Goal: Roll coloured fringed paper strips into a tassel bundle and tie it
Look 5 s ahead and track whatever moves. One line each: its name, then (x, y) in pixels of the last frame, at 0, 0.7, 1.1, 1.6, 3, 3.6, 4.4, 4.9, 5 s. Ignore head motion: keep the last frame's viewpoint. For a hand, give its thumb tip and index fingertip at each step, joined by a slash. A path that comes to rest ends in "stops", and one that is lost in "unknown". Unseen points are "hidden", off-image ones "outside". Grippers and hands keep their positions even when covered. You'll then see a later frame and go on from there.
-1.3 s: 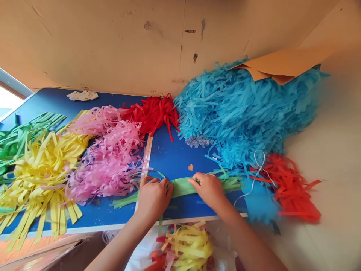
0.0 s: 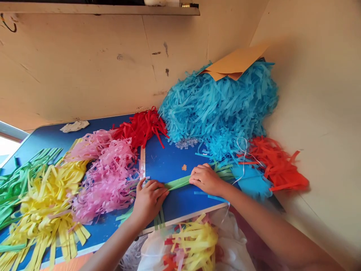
left hand: (167, 189)/(169, 192) (167, 182)/(165, 184) (173, 191)/(172, 190) (164, 186)/(168, 189) (173, 185)/(175, 185) (172, 181)/(173, 184) (168, 183)/(167, 187) (170, 184)/(177, 184) (171, 185)/(177, 184)
right hand: (190, 180)/(191, 184) (191, 173)/(193, 173) (185, 181)/(187, 186) (187, 179)/(189, 180) (180, 179)/(184, 180) (180, 177)/(182, 178) (189, 175)/(191, 179) (183, 180)/(182, 181) (181, 180)/(183, 184)

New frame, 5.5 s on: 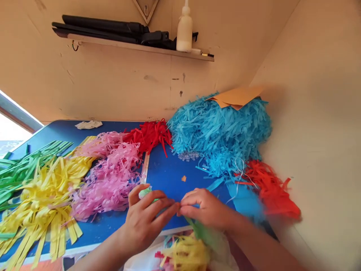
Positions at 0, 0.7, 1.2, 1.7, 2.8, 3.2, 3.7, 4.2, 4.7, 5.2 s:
green fringed paper strip: (189, 216) (179, 254) (166, 247) (170, 249) (179, 243) (178, 243) (180, 244) (191, 240) (179, 248) (183, 247)
left hand: (171, 206)/(179, 207) (178, 231)/(185, 228) (168, 220)/(170, 225) (169, 222)/(171, 227) (182, 230)/(184, 233) (187, 240)/(187, 235) (187, 240)/(189, 236) (188, 232)/(192, 237) (191, 244)/(187, 243) (190, 232)/(184, 235)
right hand: (177, 210)/(178, 217) (184, 229)/(183, 223) (203, 168)/(199, 166) (205, 164)/(202, 164) (189, 231)/(187, 228) (193, 234)/(192, 232) (191, 235)/(190, 236) (195, 233)/(192, 236) (217, 218)/(214, 217) (256, 184)/(252, 180)

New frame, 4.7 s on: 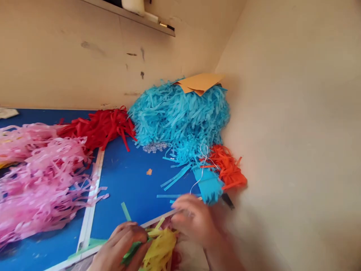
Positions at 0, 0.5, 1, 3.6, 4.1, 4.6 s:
green fringed paper strip: (133, 251) (139, 245) (138, 258) hidden hidden (144, 248)
orange fringed paper strip: hidden hidden hidden (225, 171) (234, 164) (236, 132)
white string: (204, 163) (204, 165) (174, 197) (211, 167) stops
left hand: (148, 242)/(144, 242) (147, 230)/(143, 234) (134, 235)/(132, 235) unknown
right hand: (177, 207)/(174, 206) (215, 166)/(212, 163) (149, 235)/(148, 248) (232, 170)/(229, 171) (243, 156)/(239, 151) (244, 117)/(238, 107)

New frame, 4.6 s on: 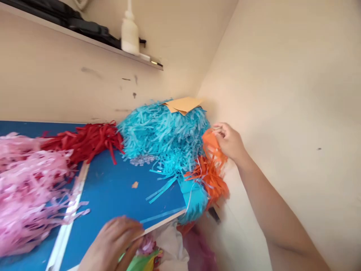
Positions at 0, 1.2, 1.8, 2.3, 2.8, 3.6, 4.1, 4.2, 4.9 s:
orange fringed paper strip: (213, 146) (107, 199) outside (128, 210) (114, 213) (121, 214) (121, 214) (121, 214) (120, 209)
left hand: (142, 233)/(145, 225) (82, 198)/(104, 179) outside (112, 225)/(127, 211) (64, 241)/(80, 216) (107, 217)/(107, 217) (106, 215)/(104, 222) (106, 214)/(103, 222) (111, 224)/(112, 221)
right hand: (218, 134)/(213, 126) (94, 234)/(75, 225) unknown

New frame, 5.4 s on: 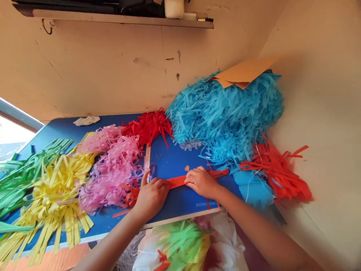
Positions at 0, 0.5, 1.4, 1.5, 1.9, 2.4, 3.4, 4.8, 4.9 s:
left hand: (167, 186)/(171, 188) (166, 182)/(163, 188) (170, 188)/(172, 186) (171, 186)/(172, 185) (166, 186)/(168, 190) (165, 185)/(162, 190) (170, 185)/(172, 185) (171, 184)/(176, 184) (172, 184)/(176, 185)
right hand: (187, 185)/(185, 184) (187, 176)/(191, 181) (182, 181)/(184, 184) (182, 180)/(184, 182) (186, 180)/(187, 184) (189, 178)/(193, 181) (178, 181)/(181, 182) (186, 176)/(188, 178) (184, 178)/(184, 180)

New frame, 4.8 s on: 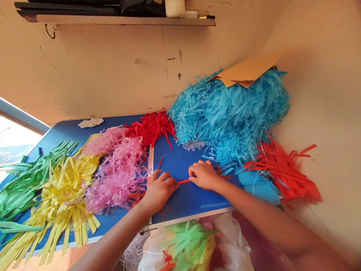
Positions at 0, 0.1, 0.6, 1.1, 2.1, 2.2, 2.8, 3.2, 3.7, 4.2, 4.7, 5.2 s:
orange fringed paper strip: (183, 181) (182, 182) (179, 179) (219, 257) (230, 257) (224, 257) (191, 232) (196, 241) (201, 246) (204, 233) (207, 239) (216, 234)
left hand: (176, 185)/(180, 185) (176, 185)/(181, 185) (177, 182)/(181, 183) (204, 239)/(213, 236) (231, 243)/(222, 247) (222, 244)/(216, 244) (190, 205)/(196, 206) (198, 207)/(201, 215) (205, 216)/(208, 223) (206, 221)/(211, 224) (219, 232)/(219, 234) (215, 223)/(220, 226)
right hand: (190, 176)/(192, 178) (188, 178)/(188, 181) (181, 180)/(183, 182) (218, 250)/(214, 244) (237, 253)/(235, 243) (228, 259)/(226, 247) (209, 148)/(208, 149) (212, 179)/(209, 178) (214, 218)/(212, 219) (213, 221)/(212, 221) (213, 233)/(216, 232) (220, 222)/(221, 223)

